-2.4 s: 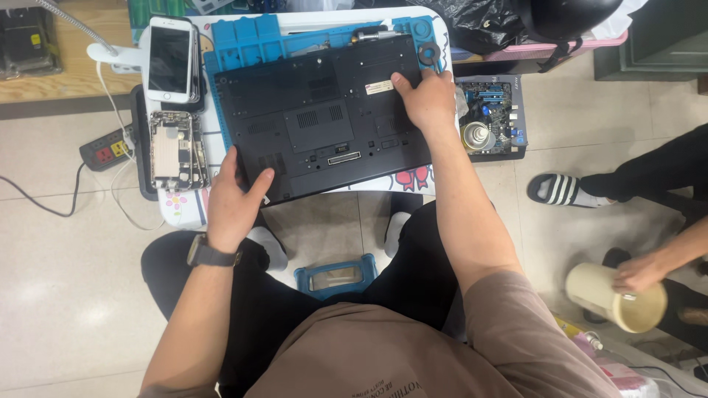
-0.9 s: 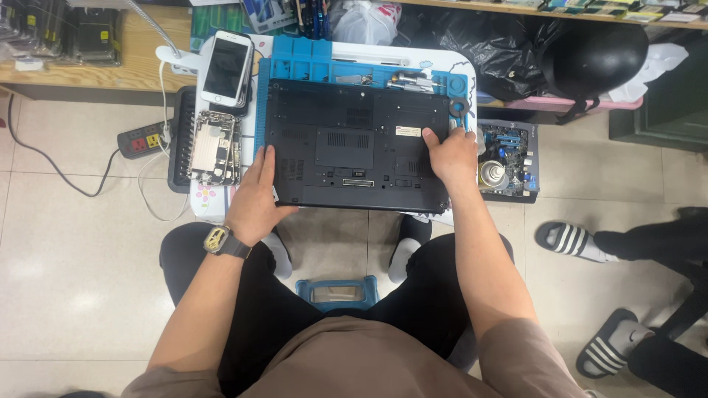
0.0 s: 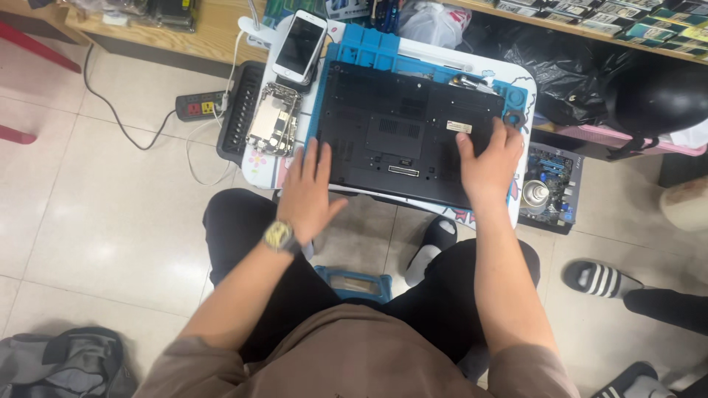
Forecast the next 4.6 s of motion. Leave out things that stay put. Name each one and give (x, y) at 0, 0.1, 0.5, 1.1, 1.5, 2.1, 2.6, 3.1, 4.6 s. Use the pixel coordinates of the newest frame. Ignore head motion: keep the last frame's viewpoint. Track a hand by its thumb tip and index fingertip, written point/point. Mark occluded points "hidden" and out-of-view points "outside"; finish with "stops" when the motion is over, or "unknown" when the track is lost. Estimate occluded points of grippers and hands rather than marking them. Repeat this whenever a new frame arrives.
opened phone chassis: (272, 116) (272, 116) (275, 112) (275, 103) (302, 108) (394, 142) (398, 142) (398, 121) (398, 140)
slim textured silver screwdriver: hidden hidden hidden (514, 161) (514, 161) (509, 173) (566, 143) (449, 128) (523, 95)
left hand: (344, 200)/(328, 145) (348, 208)/(332, 163) (293, 132)/(254, 104) (286, 120)/(256, 99) (319, 122)/(286, 93) (400, 149)/(366, 104) (404, 184)/(390, 113) (426, 160)/(420, 158) (394, 189)/(396, 101)
right hand: (461, 138)/(497, 120) (445, 152)/(479, 129) (466, 174)/(485, 159) (530, 169)/(541, 163) (555, 177)/(555, 173) (503, 174)/(515, 170) (599, 154)/(588, 152) (448, 119)/(444, 120) (532, 99)/(528, 88)

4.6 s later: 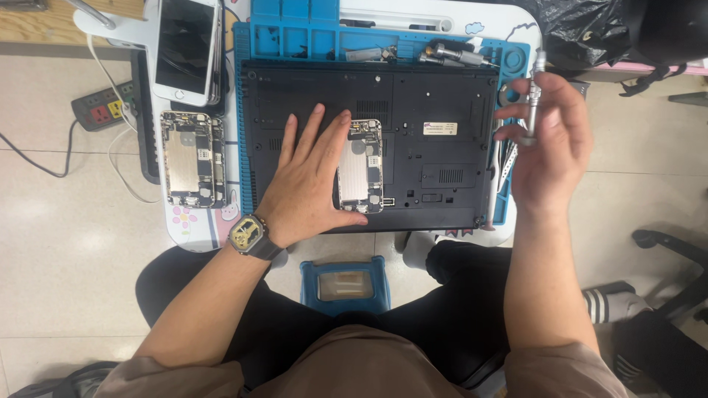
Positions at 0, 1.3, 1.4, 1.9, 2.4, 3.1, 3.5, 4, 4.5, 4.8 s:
slim textured silver screwdriver: (533, 99) (506, 171) stops
gray precision screwdriver with round cap: (456, 55) (456, 55) (456, 55) (462, 55) (544, 67) (336, 165) (405, 179) (464, 164) (415, 122) (406, 112)
left hand: (367, 226)/(348, 116) (366, 223)/(348, 117) (366, 221)/(349, 117) (367, 223)/(350, 120) (369, 224)/(351, 119) (332, 168)/(328, 162) (381, 206)/(376, 174) (374, 214)/(323, 130) (365, 226)/(328, 116) (364, 225)/(337, 115)
right hand: (547, 114)/(539, 82) (530, 133)/(531, 135) (541, 103)/(543, 103) (502, 71)/(494, 59) (593, 35)/(587, 42) (390, 159)/(408, 116) (376, 182)/(377, 173) (502, 131)/(438, 121) (392, 111)/(398, 108) (383, 104)/(396, 108)

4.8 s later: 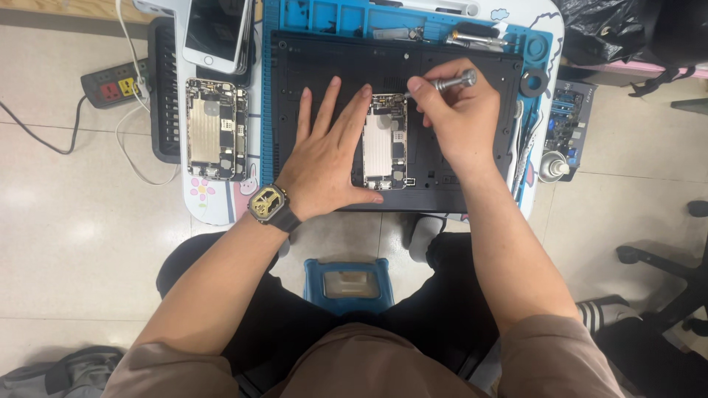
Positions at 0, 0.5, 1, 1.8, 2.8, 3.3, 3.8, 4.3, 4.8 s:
gray precision screwdriver with round cap: (442, 84) (433, 90) (414, 99) (405, 93) (405, 93) (453, 96) (484, 95) (445, 104) (445, 102)
right hand: (414, 80)/(427, 85) (404, 87)/(416, 92) (390, 100)/(401, 98) (406, 94)/(408, 90) (418, 91)/(402, 88) (457, 80)/(463, 85) (484, 82)/(491, 94) (433, 99)/(445, 103) (435, 98)/(446, 102)

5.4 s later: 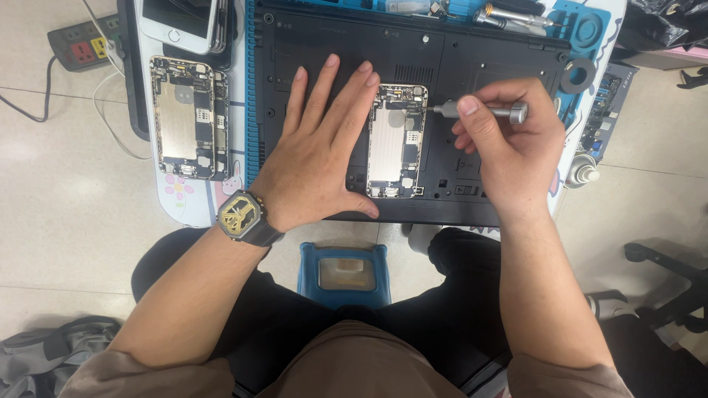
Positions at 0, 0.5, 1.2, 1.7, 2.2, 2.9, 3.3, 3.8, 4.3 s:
gray precision screwdriver with round cap: (476, 111) (477, 119) (443, 159) (424, 170) (431, 160) (442, 147) (427, 176) (454, 177) (426, 191)
left hand: (379, 221)/(373, 79) (378, 217)/(375, 82) (392, 200)/(378, 77) (394, 199)/(386, 89) (392, 196)/(385, 86) (422, 210)/(407, 94) (422, 190)/(446, 152) (402, 220)/(382, 79) (393, 208)/(388, 96)
right hand: (465, 100)/(479, 102) (467, 105)/(481, 111) (417, 150)/(433, 156) (401, 163)/(417, 172) (406, 151)/(422, 166) (441, 123)/(445, 139) (460, 147)/(438, 170) (447, 157)/(460, 175) (403, 178)/(418, 188)

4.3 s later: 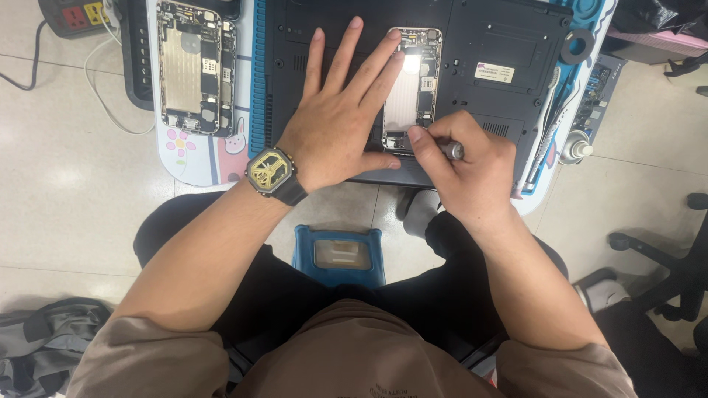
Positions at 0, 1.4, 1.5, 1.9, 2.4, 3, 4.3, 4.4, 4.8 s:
gray precision screwdriver with round cap: (437, 145) (415, 152) (411, 147) (410, 138) (402, 122) (402, 108) (404, 121) (402, 123) (393, 136)
left hand: (401, 170)/(402, 50) (404, 142)/(405, 61) (411, 141)/(405, 61) (412, 155)/(403, 56) (409, 156)/(405, 57) (411, 151)/(406, 55) (411, 153)/(408, 55) (409, 154)/(409, 56) (421, 146)/(417, 58)
right hand: (415, 131)/(429, 142) (393, 137)/(414, 147) (389, 133)/(412, 144) (401, 142)/(405, 138) (400, 118)/(418, 124) (400, 108)/(415, 103) (384, 118)/(397, 107) (400, 123)/(392, 111) (395, 136)/(370, 126)

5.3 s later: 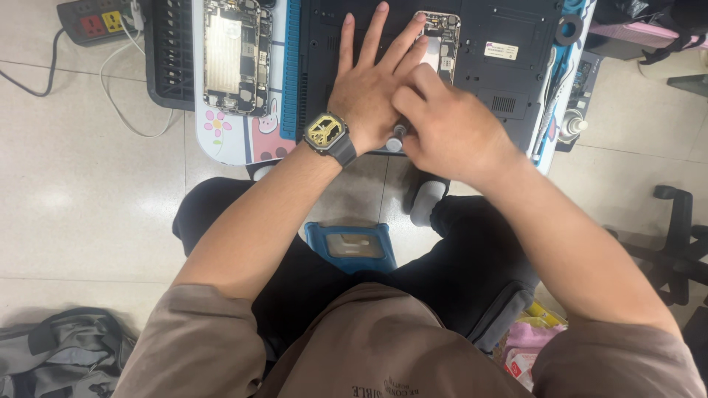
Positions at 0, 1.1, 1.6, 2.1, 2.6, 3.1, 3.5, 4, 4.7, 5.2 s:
opened phone chassis: (433, 66) (430, 53) (427, 56) (427, 56) (427, 56) (427, 56) (427, 56) (427, 56) (430, 52) (421, 14)
gray precision screwdriver with round cap: (398, 135) (478, 77) (501, 63) (502, 54) (503, 72) (515, 75) (525, 71) (521, 61) (540, 43) (510, 43)
left hand: (411, 101)/(425, 37) (429, 128)/(425, 16) outside (128, 17)/(114, 13) (155, 26)/(129, 13) (127, 21)/(111, 11) (105, 15)/(101, 2) (118, 40)/(99, 14) (432, 125)/outside (426, 84)/outside
right hand: (416, 129)/(404, 102) (452, 67)/(464, 65) (491, 44)/(497, 49) (491, 38)/(497, 41) (483, 59)/(486, 62) (493, 70)/(501, 75) (509, 62)/(513, 68) (493, 55)/(500, 56) (519, 30)/(525, 23) (487, 41)/(512, 36)

